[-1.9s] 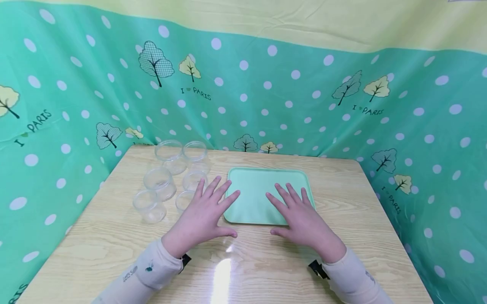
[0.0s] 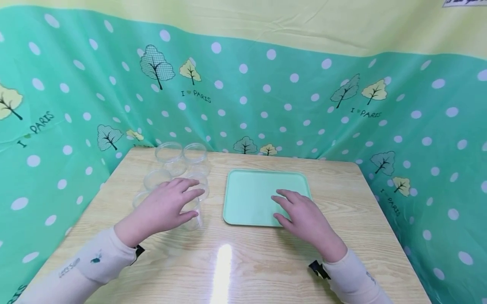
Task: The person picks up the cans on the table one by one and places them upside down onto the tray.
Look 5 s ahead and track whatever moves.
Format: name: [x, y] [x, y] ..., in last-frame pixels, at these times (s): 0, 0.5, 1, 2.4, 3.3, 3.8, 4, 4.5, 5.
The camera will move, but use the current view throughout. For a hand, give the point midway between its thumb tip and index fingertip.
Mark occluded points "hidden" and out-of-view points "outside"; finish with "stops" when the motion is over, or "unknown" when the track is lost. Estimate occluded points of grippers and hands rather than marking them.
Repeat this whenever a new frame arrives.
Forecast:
tall clear plastic can: [191, 213] [191, 213] [193, 213] [201, 210] [208, 202] [218, 199] [222, 199] [226, 199] [228, 197]
left hand: [197, 204] [199, 205] [196, 208] [194, 205] [199, 201] [208, 198] [211, 198] [215, 199] [216, 198]
right hand: [271, 207] [273, 206] [275, 205] [279, 202] [280, 201] [282, 199] stops

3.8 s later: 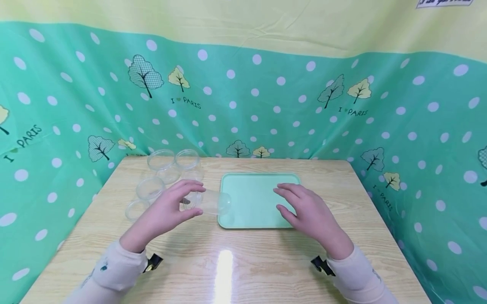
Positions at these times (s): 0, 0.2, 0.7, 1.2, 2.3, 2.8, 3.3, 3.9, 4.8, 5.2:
tall clear plastic can: [208, 203] [212, 202] [216, 202] [218, 200] [231, 197] [236, 202] [240, 206] [240, 208] [240, 205] [243, 204]
left hand: [200, 202] [203, 202] [207, 203] [208, 202] [213, 199] [216, 203] [220, 208] [221, 207] [218, 204] [218, 204]
right hand: [273, 200] [275, 199] [277, 197] [275, 197] [264, 205] [260, 210] [258, 214] [257, 218] [258, 214] [262, 213]

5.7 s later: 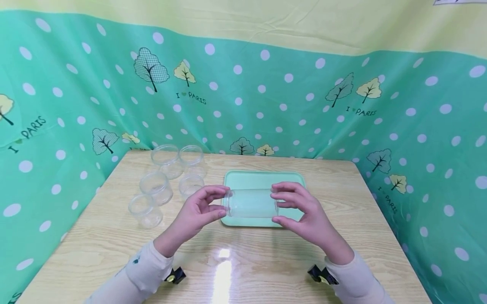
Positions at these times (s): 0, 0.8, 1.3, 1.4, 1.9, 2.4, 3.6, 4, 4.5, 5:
tall clear plastic can: [251, 203] [262, 188] [267, 182] [268, 180] [280, 175] [283, 172] [289, 174] [291, 174] stops
left hand: [222, 204] [225, 213] [227, 216] [227, 216] [229, 222] [231, 228] [232, 233] [234, 237] stops
right hand: [271, 210] [277, 194] [280, 183] [281, 181] [290, 172] [288, 169] stops

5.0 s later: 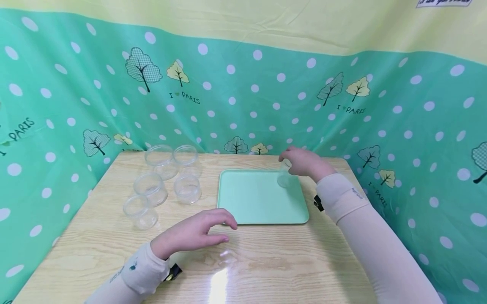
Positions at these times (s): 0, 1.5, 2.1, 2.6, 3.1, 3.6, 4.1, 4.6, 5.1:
left hand: [230, 237] [228, 236] [226, 229] [225, 228] [225, 225] stops
right hand: [282, 167] [279, 163] [277, 161] [274, 168] [269, 177] [267, 185] [268, 194] [269, 202] [264, 205]

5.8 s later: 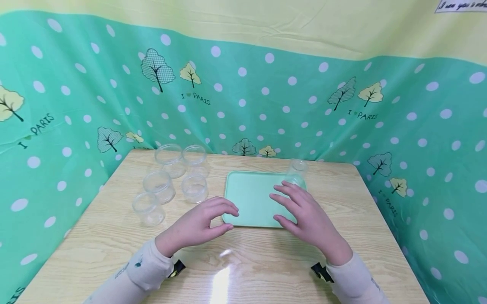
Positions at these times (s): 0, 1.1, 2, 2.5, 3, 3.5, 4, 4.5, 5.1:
left hand: [232, 224] [227, 226] [180, 203] [160, 199] [157, 205] [157, 210] [154, 209] [152, 209] [149, 207]
right hand: [270, 208] [262, 211] [255, 216] stops

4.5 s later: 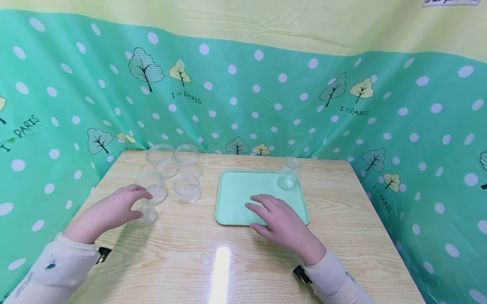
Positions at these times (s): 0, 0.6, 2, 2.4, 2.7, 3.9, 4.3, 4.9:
clear plastic can: [142, 210] [142, 211] [182, 196] [199, 196] [215, 195] [232, 193] [234, 195] [238, 200]
left hand: [142, 210] [139, 209] [177, 196] [194, 196] [207, 196] [217, 194] [219, 196] [223, 200]
right hand: [246, 218] [246, 217] [251, 210] [253, 209] [254, 208] [261, 202] [260, 204] [257, 203]

